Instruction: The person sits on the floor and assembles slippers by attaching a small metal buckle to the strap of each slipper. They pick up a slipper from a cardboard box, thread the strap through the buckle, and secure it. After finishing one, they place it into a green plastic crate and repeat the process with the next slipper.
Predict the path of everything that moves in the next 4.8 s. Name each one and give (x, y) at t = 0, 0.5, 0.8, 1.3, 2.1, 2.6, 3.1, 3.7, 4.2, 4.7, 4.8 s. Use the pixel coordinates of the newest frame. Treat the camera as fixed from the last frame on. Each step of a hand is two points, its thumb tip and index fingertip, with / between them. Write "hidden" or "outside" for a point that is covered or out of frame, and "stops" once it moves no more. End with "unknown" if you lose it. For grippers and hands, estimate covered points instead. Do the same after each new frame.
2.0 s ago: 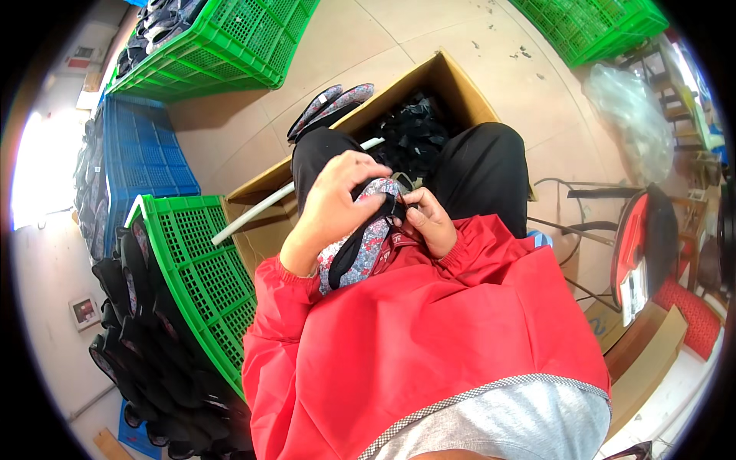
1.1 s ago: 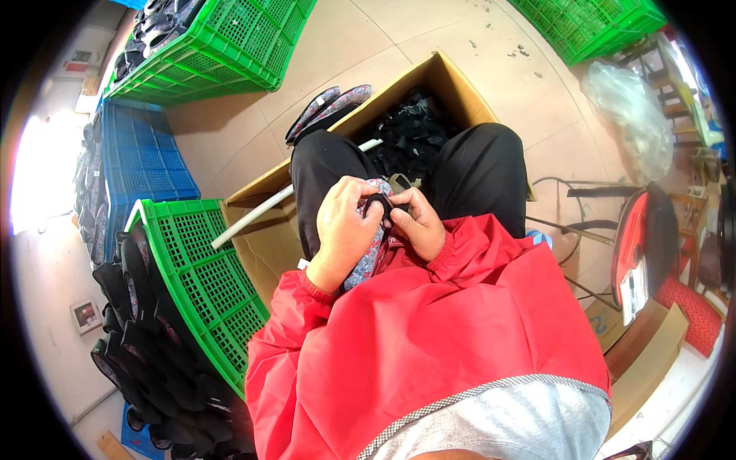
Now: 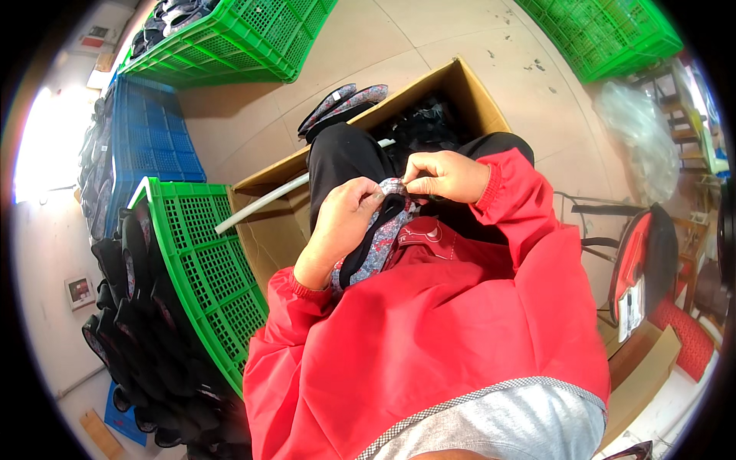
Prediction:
black slipper with floral lining: (374, 236) (376, 239) (378, 241) (379, 237) (377, 238) (414, 155) (402, 208) (416, 241) (419, 240) (371, 206) (364, 205)
small metal thread snips: (411, 193) (412, 188) (413, 185) (414, 180) hidden hidden hidden (439, 204) (426, 173) (417, 183) (413, 185)
left hand: (379, 194)/(376, 195) (385, 200)/(382, 200) (388, 200)/(386, 200) (378, 176)/(380, 168) (386, 192)/(382, 183) (421, 172)/(413, 160) (382, 169)/(384, 134) (404, 241)/(412, 242) (385, 237)/(422, 218) (348, 194)/(339, 163) (343, 184)/(334, 168)
right hand: (408, 188)/(412, 191) (410, 197)/(416, 194) (409, 201)/(414, 196) (419, 182)/(419, 182) (395, 204)/(402, 194) (419, 147)/(430, 112) (419, 154)/(408, 136) (432, 231)/(423, 225) (413, 208)/(402, 189) (409, 196)/(393, 186) (404, 206)/(392, 195)

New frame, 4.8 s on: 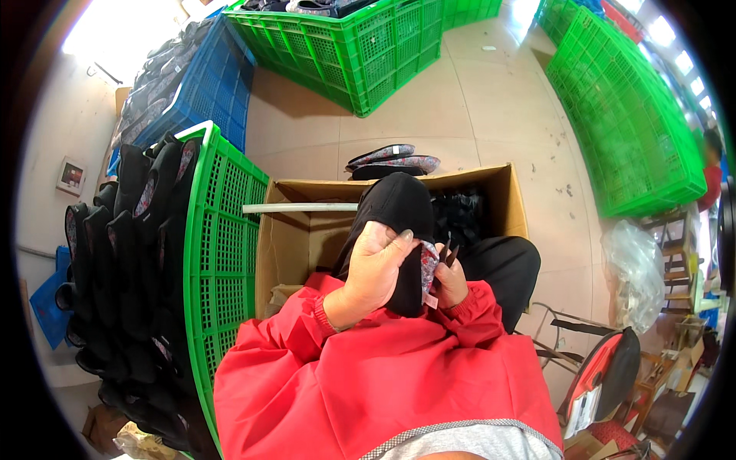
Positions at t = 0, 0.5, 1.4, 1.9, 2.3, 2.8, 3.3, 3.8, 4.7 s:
black slipper with floral lining: (409, 251) (394, 255) (387, 259) (394, 256) (396, 260) stops
small metal thread snips: (449, 252) (423, 260) (422, 262) (424, 262) (425, 264) (438, 237) (416, 230) (435, 229) (424, 271)
left hand: (409, 226)/(407, 211) (390, 243)/(387, 237) (364, 263)/(350, 263) (382, 244)/(381, 222) (404, 232)/(403, 224) (405, 214)/(401, 213) (406, 215)/(401, 211) (426, 204)/(423, 201) (401, 253)/(411, 246)
right hand: (436, 264)/(427, 253) (404, 270)/(417, 275) (400, 274)/(417, 282) (406, 269)/(420, 276) (408, 268)/(418, 271) (443, 236)/(439, 225) (419, 237)/(424, 235) (436, 231)/(435, 234) (406, 283)/(411, 269)

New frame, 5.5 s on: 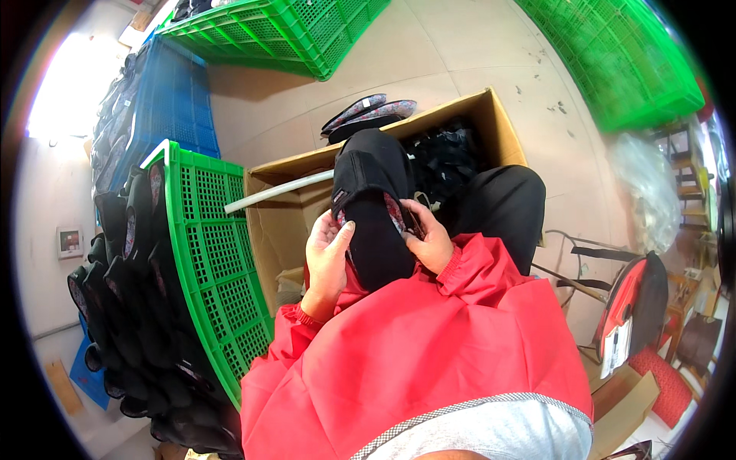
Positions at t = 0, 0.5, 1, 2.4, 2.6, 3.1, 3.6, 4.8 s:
black slipper with floral lining: (375, 213) (366, 209) (344, 192) (280, 182) (279, 183) (376, 126) (452, 185) (369, 187)
small metal thread snips: (430, 213) (437, 207) (438, 193) (453, 173) (450, 172) (498, 159) (517, 210) (379, 174)
left hand: (351, 226)/(341, 207) (361, 224)/(356, 213) (319, 183)/(317, 176) (257, 187)/(257, 176) (255, 191)/(256, 179) (362, 125)/(358, 108) (432, 178)/(444, 168) (338, 189)/(340, 189)
right hand: (403, 236)/(402, 203) (416, 215)/(417, 211) (411, 200)/(408, 182) (435, 168)/(432, 181) (432, 169)/(429, 184) (460, 162)/(467, 113) (483, 203)/(489, 176) (356, 188)/(358, 182)

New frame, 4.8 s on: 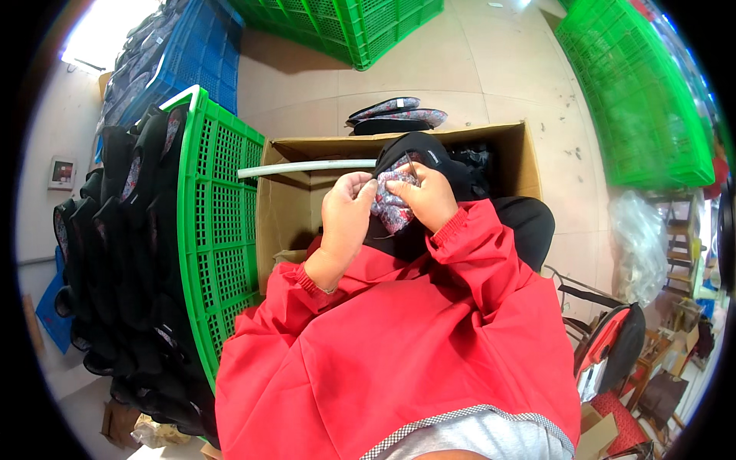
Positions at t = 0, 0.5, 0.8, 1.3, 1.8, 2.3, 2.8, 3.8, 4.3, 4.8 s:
black slipper with floral lining: (403, 186) (401, 189) (400, 185) (393, 188) (409, 188) (416, 177) (412, 161) (416, 214) (426, 193) (414, 213)
small metal thread snips: (414, 176) (418, 166) (416, 171) (418, 188) (444, 183) (452, 184) (429, 183) (447, 195) (506, 189) (497, 193)
left hand: (373, 181)/(373, 181) (398, 224)/(381, 222) (394, 222)/(382, 218) (367, 211)/(361, 202) (389, 221)/(395, 195) (408, 195)/(413, 176) (383, 143)/(383, 135) (352, 147)/(351, 139) (369, 150)/(370, 147) (363, 214)/(355, 181)
right hand: (389, 184)/(391, 179) (391, 179)/(394, 179) (392, 177)/(396, 175) (400, 195)/(397, 181) (421, 192)/(433, 185) (429, 192)/(440, 189) (409, 192)/(419, 189) (427, 203)/(412, 205) (477, 180)/(477, 187) (483, 191)/(481, 182)

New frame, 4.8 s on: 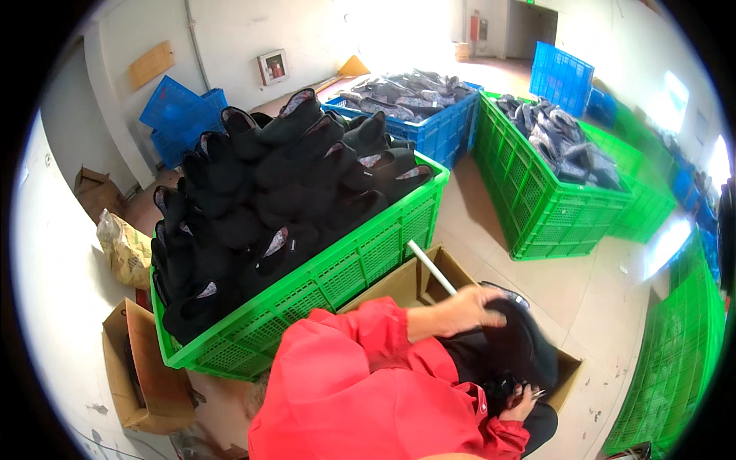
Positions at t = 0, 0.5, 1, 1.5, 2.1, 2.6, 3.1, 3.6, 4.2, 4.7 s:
black slipper with floral lining: (523, 339) (272, 22) (282, 124) hidden hidden hidden hidden hidden hidden hidden
black slipper with floral lining: (508, 311) (508, 311) (508, 311) (508, 311) (508, 311) (499, 323) (534, 292) (469, 363) stops
small metal thread snips: (536, 394) (530, 398) (525, 401) (517, 398) (511, 399) (509, 397) (523, 391) (522, 384) (511, 388) (526, 401)
left hand: (503, 320)/(512, 304) (269, 40)/(264, 20) (269, 146)/(275, 134) (391, 152)/(407, 141) (494, 306)/(503, 299) (483, 307)/(486, 306) (501, 295)/(509, 287) (416, 367)/(426, 370) (498, 375)/(526, 366) (501, 379)/(505, 373)
right hand: (529, 386)/(532, 381) (523, 390)/(528, 386) (517, 392)/(522, 389) (507, 391)/(510, 388) (502, 391)/(506, 387) (502, 388)/(504, 385) (518, 381)/(518, 377) (514, 375)/(517, 367) (501, 376)/(506, 377) (519, 384)/(521, 386)

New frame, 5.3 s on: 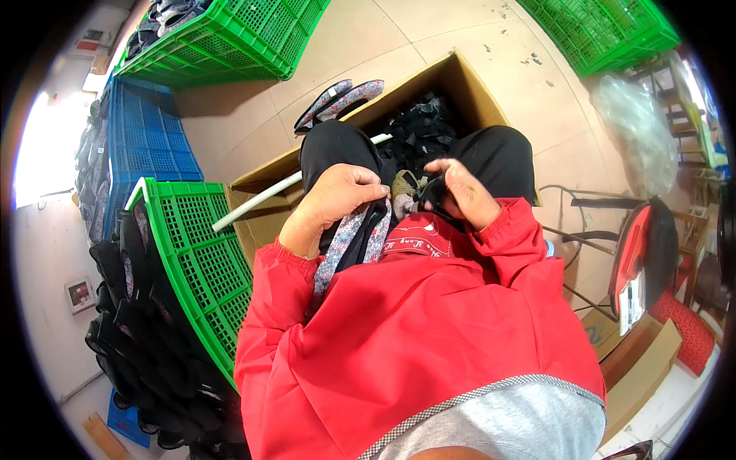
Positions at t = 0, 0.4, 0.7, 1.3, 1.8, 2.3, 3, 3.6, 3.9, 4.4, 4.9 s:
black slipper with floral lining: (354, 239) (354, 240) (356, 238) (358, 237) (358, 237) (359, 238) (360, 238) (363, 235) (363, 236) (368, 229) (369, 228)
small metal thread snips: (432, 191) (397, 203) (391, 199) (389, 197) (389, 196) (391, 196) (394, 196) (412, 180) (408, 200) (392, 217) (392, 215)
left hand: (384, 192)/(378, 199) (383, 186)/(376, 196) (387, 185)/(378, 195) (387, 184)/(382, 192) (389, 184)/(380, 192) (390, 183)/(381, 192) (392, 184)/(384, 192) (376, 172)/(375, 152) (371, 219)/(382, 205) (368, 212)/(365, 203) (371, 213)/(368, 203)
right hand: (449, 169)/(427, 174) (407, 202)/(402, 211) (398, 199)/(396, 210) (395, 196)/(396, 209) (396, 195)/(397, 207) (398, 195)/(398, 207) (398, 196)/(401, 206) (421, 182)/(417, 193) (414, 196)/(404, 206) (394, 220)/(393, 220) (394, 220)/(395, 217)

